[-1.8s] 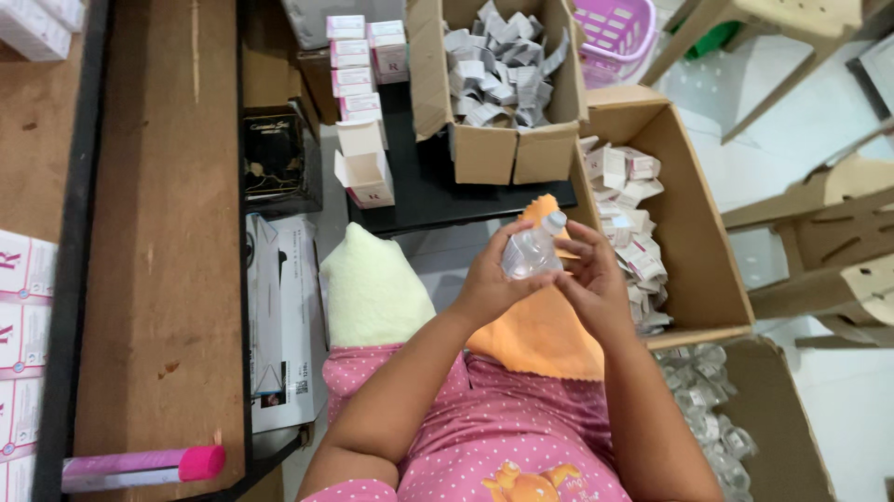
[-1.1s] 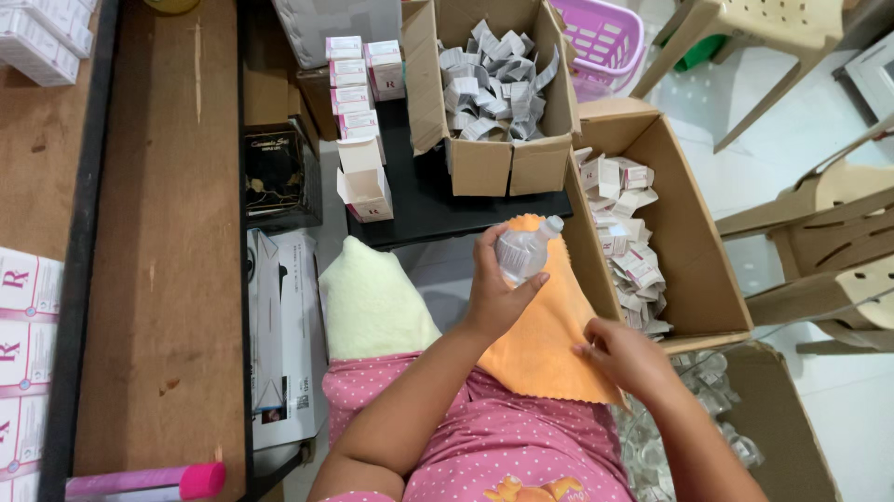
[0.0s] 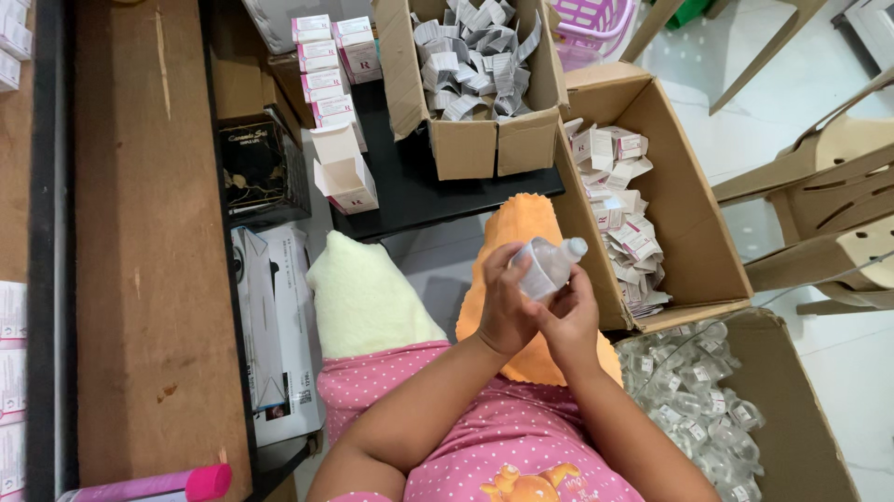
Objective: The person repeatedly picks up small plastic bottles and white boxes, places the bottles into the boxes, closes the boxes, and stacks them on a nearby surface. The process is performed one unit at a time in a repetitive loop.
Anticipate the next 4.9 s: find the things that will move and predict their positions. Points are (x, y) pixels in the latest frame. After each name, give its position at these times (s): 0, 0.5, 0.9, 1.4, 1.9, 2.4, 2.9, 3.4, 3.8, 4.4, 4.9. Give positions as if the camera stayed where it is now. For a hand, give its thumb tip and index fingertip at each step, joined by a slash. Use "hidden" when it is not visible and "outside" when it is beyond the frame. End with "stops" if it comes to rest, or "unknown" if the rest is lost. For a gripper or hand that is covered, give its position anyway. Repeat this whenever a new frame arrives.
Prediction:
clear plastic bottle: (548, 266) (544, 268) (420, 203) (395, 184) (319, 143) (334, 176) (330, 172) (345, 179) (346, 176) hidden hidden
white and pink medicine carton: (349, 183) (349, 183) (349, 183) (349, 183) (343, 184) (362, 184) (357, 188) (363, 183) (363, 179) stops
left hand: (557, 293)/(526, 257) (533, 302)/(508, 239) (437, 214)/(404, 189) (333, 186)/(326, 165) (311, 178)/(295, 181) (313, 185)/(320, 189) (313, 185)/(318, 190) (314, 186)/(320, 190) (315, 180)/(321, 188) (343, 185)/(325, 170) (337, 182)/(335, 172)
right hand: (534, 305)/(552, 261) (533, 296)/(557, 240) (425, 238)/(437, 183) (400, 200)/(391, 180) (320, 165)/(317, 141) (340, 196)/(339, 151) (332, 196)/(342, 151) (340, 194)/(354, 159) (348, 200)/(356, 165) (341, 160)/(316, 106) (351, 185)/(339, 179)

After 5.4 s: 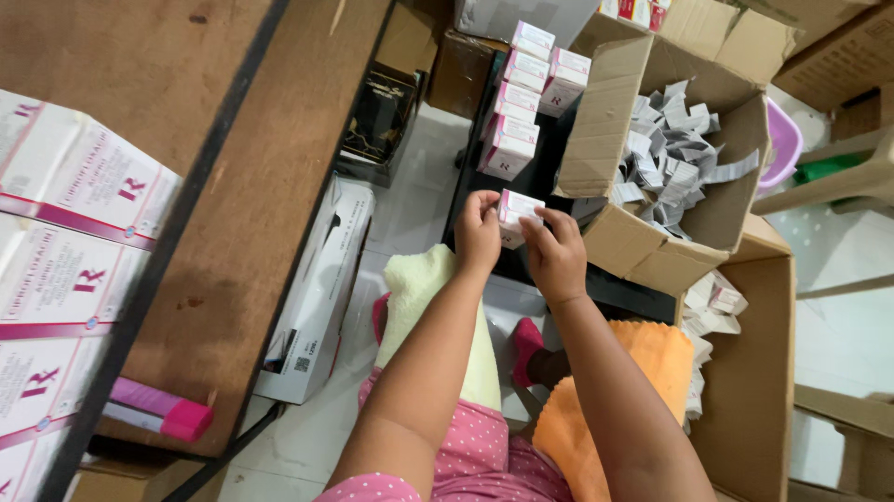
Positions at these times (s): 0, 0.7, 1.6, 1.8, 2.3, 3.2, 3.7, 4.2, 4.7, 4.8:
white and pink medicine carton: (518, 219) (520, 216) (521, 220) (522, 221) (521, 221) (517, 223) (515, 224) (535, 212) (561, 138) (556, 127)
cardboard box of folded leaflets: (668, 156) (668, 156) (674, 160) (675, 161) (686, 165) (689, 172) (687, 169) (703, 220) stops
left hand: (492, 208)/(495, 197) (495, 209)/(498, 196) (511, 213)/(513, 199) (511, 214)/(513, 200) (520, 223)/(513, 199) (515, 224)/(509, 200) (519, 229)/(506, 201) (523, 227)/(502, 192) (518, 219)/(496, 197) (517, 219)/(500, 199)
right hand: (529, 230)/(524, 220) (510, 237)/(523, 226) (577, 185)/(592, 175) (585, 187)/(601, 178) (670, 201)/(654, 187) (695, 223)/(674, 236) (657, 202)/(644, 204) (535, 230)/(552, 209) (555, 151)/(573, 132) (553, 143)/(570, 123)

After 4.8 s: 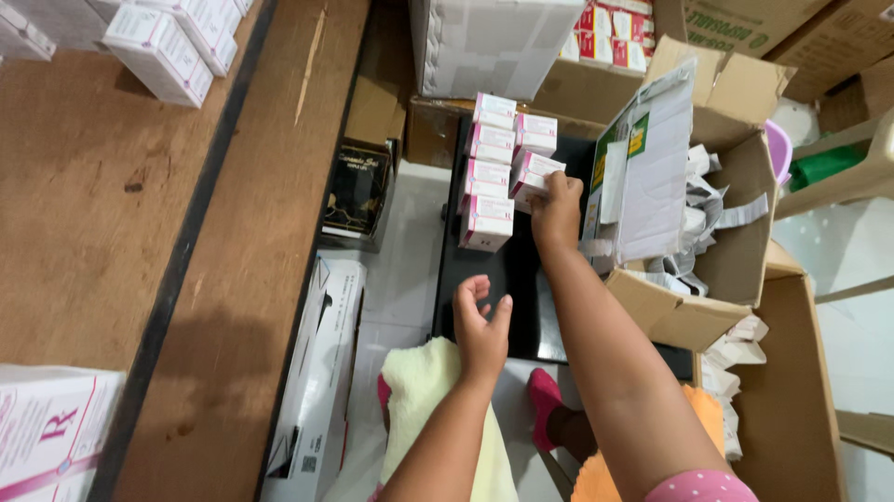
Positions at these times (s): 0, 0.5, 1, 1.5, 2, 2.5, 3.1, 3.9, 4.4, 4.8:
white and pink medicine carton: (535, 181) (542, 169) (501, 160) stops
left hand: (508, 300)/(486, 281) (506, 292)/(495, 279) (518, 329)/(512, 321) outside outside outside outside outside outside outside
right hand: (535, 200)/(548, 179) (531, 216)/(563, 162) (753, 487)/(757, 488) outside outside outside outside outside outside (696, 439)/(707, 434)

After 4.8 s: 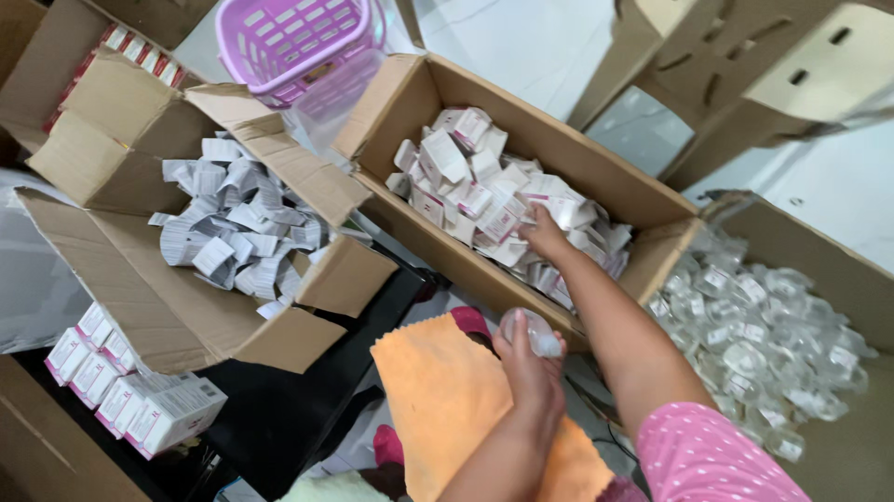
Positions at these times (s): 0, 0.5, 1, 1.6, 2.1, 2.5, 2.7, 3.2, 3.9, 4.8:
clear plastic bottle: (531, 333) (542, 319) (530, 324) (283, 444) (272, 420) (256, 444) (250, 435) (258, 421) stops
white and pink medicine carton: hidden (517, 225) (552, 175) (292, 435) (304, 398) (296, 406) (298, 406) (306, 413) (306, 480) (319, 493)
left hand: (518, 316)/(514, 315) (526, 301)/(520, 299) (511, 315)/(501, 302) (245, 452)/(266, 438) (242, 447)/(243, 414) (264, 435)/(241, 436) (253, 426)/(231, 444) (277, 456)/(208, 488) (305, 494)/(269, 481) (314, 492)/(260, 460)
right hand: (516, 228)/(526, 206) (522, 227)/(533, 224) (595, 234)/(589, 215) (326, 437)/(320, 419) (330, 420)/(323, 395) (324, 435)/(325, 407) (328, 438)/(329, 413) (333, 422)/(329, 406) (323, 450)/(313, 433) (319, 452)/(311, 450)

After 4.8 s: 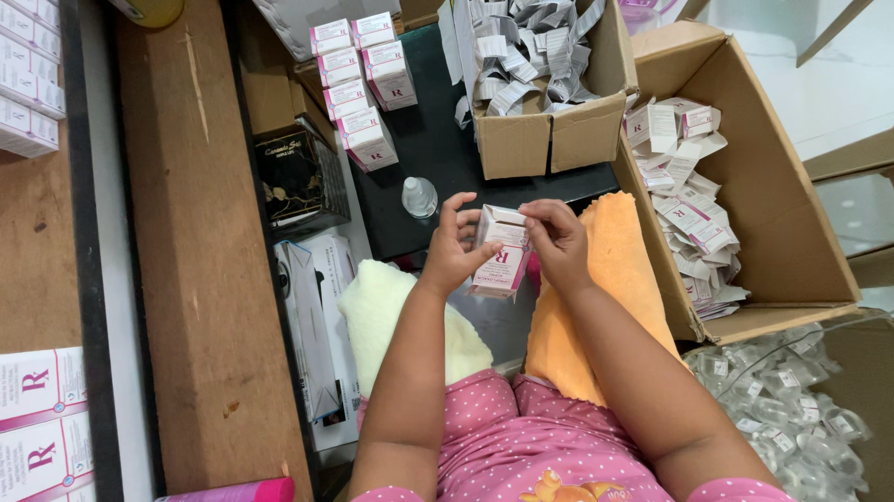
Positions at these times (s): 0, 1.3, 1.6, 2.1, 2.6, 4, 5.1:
white and pink medicine carton: (500, 251) (481, 197) (482, 180) (484, 172) (484, 172) (476, 177) (479, 165)
left hand: (501, 246)/(474, 197) (449, 206)/(449, 206) (485, 213)/(482, 194) (490, 190)/(454, 145) (486, 194)/(470, 166) (489, 206)/(447, 171) (415, 221)/(365, 186)
right hand: (530, 220)/(525, 215) (480, 229)/(504, 177) (482, 209)/(491, 162) (484, 212)/(493, 170) (484, 209)/(502, 145) (483, 211)/(499, 160) (557, 173)/(578, 157)

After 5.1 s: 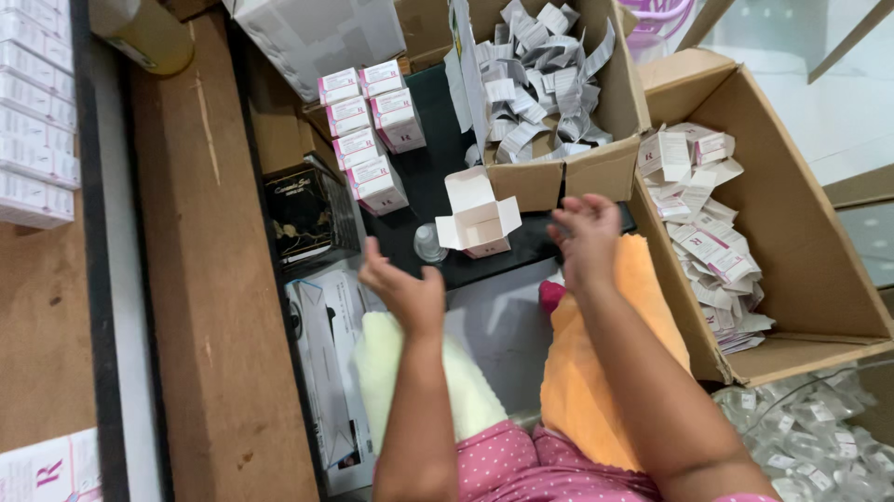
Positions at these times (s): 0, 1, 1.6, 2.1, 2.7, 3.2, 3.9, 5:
clear plastic bottle: (429, 243) (399, 233) (495, 283) (518, 294) (513, 281) (488, 251) (520, 248) (535, 219)
folded paper leaflet: hidden (557, 86) (527, 252) (517, 259) (531, 261) (485, 229) (487, 248) (512, 224)
left hand: (423, 266)/(370, 237) (413, 234)/(386, 228) (509, 317)/(478, 262) (522, 323)/(509, 269) (527, 310)/(498, 260) (501, 273)/(448, 264) (509, 277)/(493, 288) (502, 249)/(460, 214)
right hand: (567, 213)/(588, 195) (581, 82)/(580, 78) (554, 250)/(529, 239) (534, 258)/(517, 260) (545, 252)/(512, 251) (518, 278)/(508, 226) (500, 277)/(504, 241) (511, 242)/(551, 202)

